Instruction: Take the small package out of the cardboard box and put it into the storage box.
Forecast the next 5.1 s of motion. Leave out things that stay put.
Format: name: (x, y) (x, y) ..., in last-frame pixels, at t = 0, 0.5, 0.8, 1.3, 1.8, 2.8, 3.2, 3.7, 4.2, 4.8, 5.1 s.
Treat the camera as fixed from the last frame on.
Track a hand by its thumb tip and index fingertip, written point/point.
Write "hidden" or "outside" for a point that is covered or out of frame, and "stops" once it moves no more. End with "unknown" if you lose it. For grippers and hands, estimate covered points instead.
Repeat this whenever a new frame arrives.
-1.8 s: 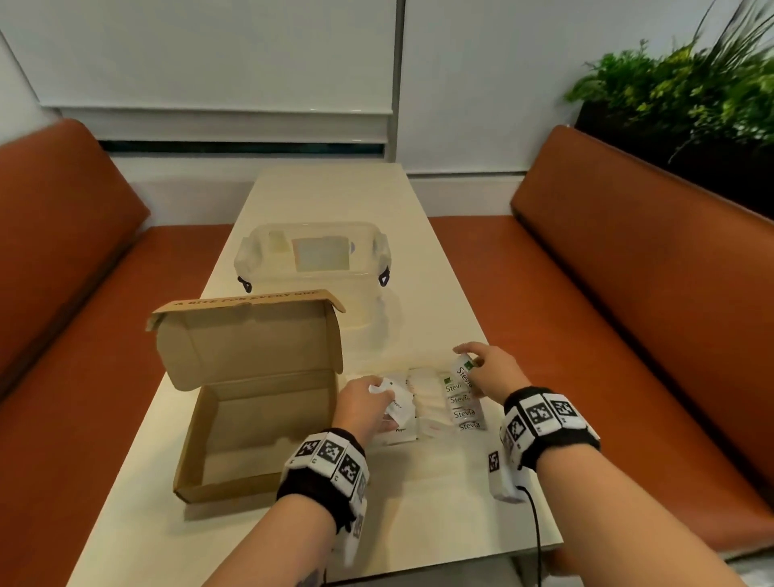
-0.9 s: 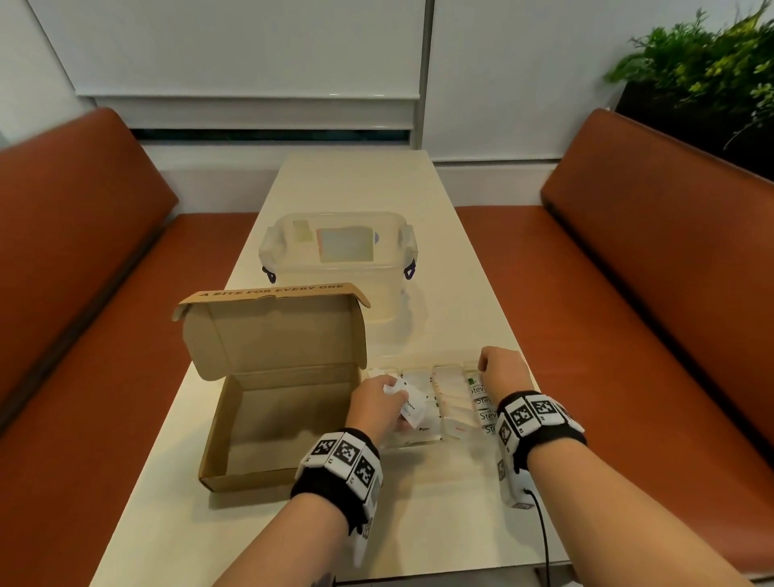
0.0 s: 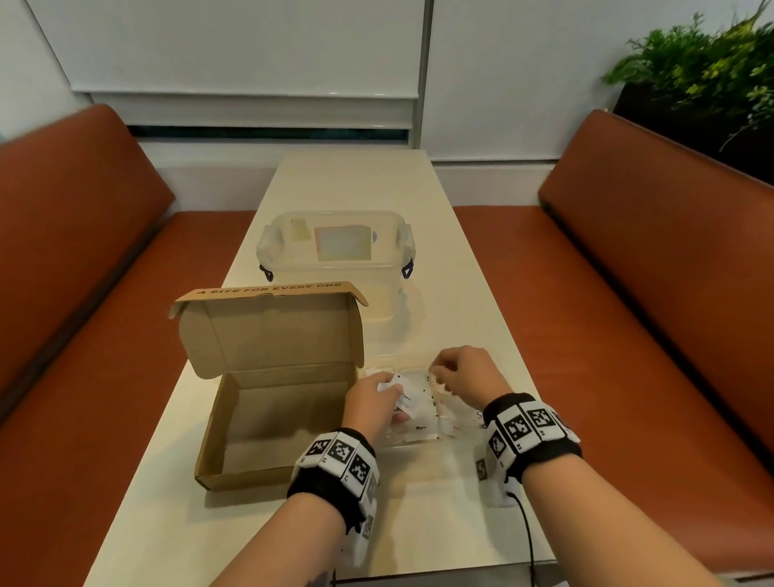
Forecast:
small white pepper packet: (400, 397) (386, 394) (377, 390) (379, 392) (382, 397) (372, 391) (379, 391) (406, 387) (435, 399) (425, 414) (421, 416)
small white pepper packet: hidden (407, 386) (419, 391) (417, 417) (416, 418) (419, 422) (417, 423) hidden hidden hidden hidden
left hand: (397, 388)/(393, 374) (384, 390)/(391, 377) (367, 385)/(378, 376) (371, 389)/(382, 378) (372, 389)/(380, 377) (382, 383)/(383, 384) (376, 378)/(387, 374) (411, 375)/(409, 360) (426, 392)/(428, 390) (411, 402)/(416, 407) (403, 405)/(410, 411)
right hand: (437, 365)/(432, 372) (423, 379)/(418, 379) (440, 387)/(430, 386) (430, 401)/(418, 406) (431, 410)/(422, 416) (429, 408)/(420, 411) (426, 412)/(418, 417) (407, 384)/(411, 379) (442, 396)/(445, 396) (437, 410)/(439, 410) (430, 412)/(430, 412)

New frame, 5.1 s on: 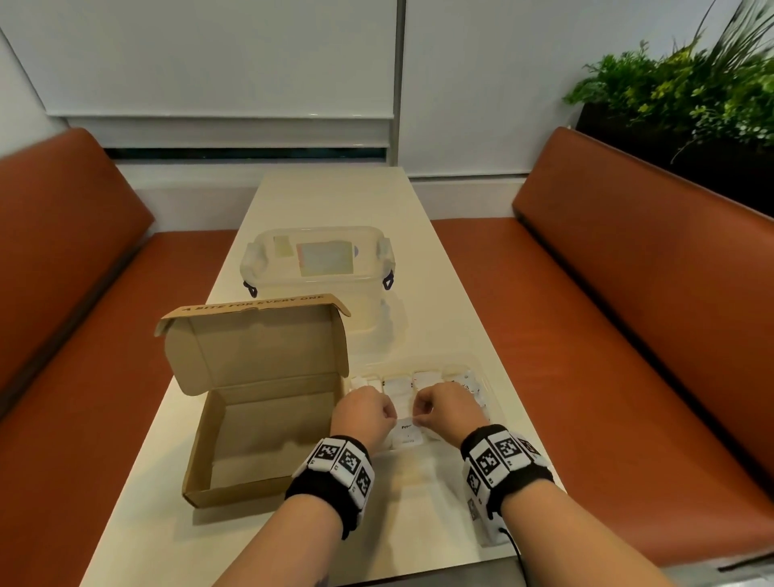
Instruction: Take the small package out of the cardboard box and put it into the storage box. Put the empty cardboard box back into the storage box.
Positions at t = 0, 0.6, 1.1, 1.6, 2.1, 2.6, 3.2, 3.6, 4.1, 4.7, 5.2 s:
brown cardboard box: (265, 407) (265, 407) (265, 407) (268, 400) (259, 404) (260, 412) (266, 413) (268, 419) (258, 398) (276, 276) (312, 228)
left hand: (387, 411)/(395, 417) (383, 409)/(388, 411) (403, 398)/(390, 404) (95, 345)/(104, 340) (99, 335)/(153, 339) (110, 331)/(182, 363) (198, 407)/(191, 420) (195, 424)/(195, 436) (193, 411)/(188, 418) (210, 274)/(205, 283) (258, 222)/(249, 233)
right hand: (414, 416)/(414, 417) (417, 415)/(414, 421) (403, 402)/(404, 403) (342, 292)/(336, 293) (321, 301)/(316, 302) (313, 336)/(320, 331) (304, 400)/(307, 386) (299, 428)/(323, 387) (287, 419)/(309, 370) (320, 290)/(339, 254) (355, 234)/(363, 215)

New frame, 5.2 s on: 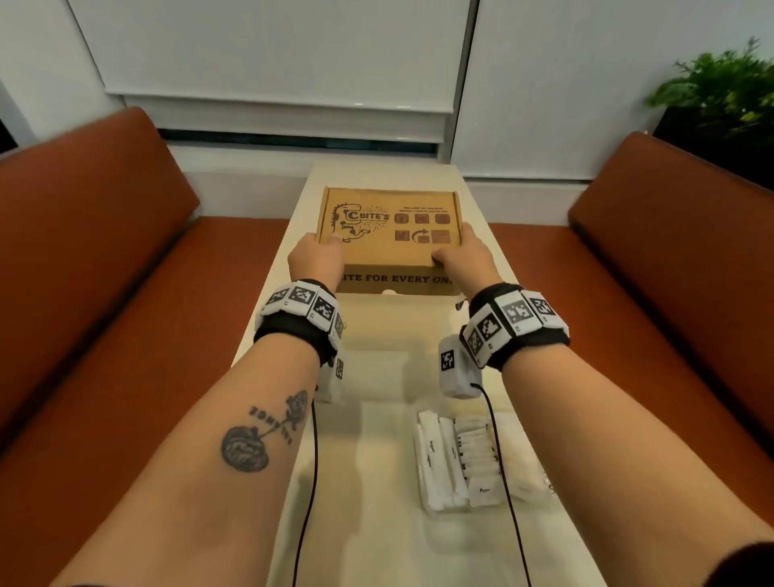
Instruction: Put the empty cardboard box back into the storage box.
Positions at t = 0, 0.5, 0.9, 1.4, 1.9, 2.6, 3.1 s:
brown cardboard box: (389, 238) (394, 245) (388, 253) (386, 263) (386, 269) (386, 276) (386, 277)
left hand: (334, 229)/(320, 238) (343, 245)/(336, 245) (340, 255)/(335, 239) (342, 248)/(335, 252) (351, 269)/(336, 263) (371, 279)/(360, 262) (372, 285)/(361, 263)
right hand: (440, 250)/(448, 228) (436, 255)/(440, 239) (433, 258)/(448, 233) (433, 263)/(440, 260) (433, 277)/(442, 270) (405, 283)/(411, 267) (405, 284)/(409, 268)

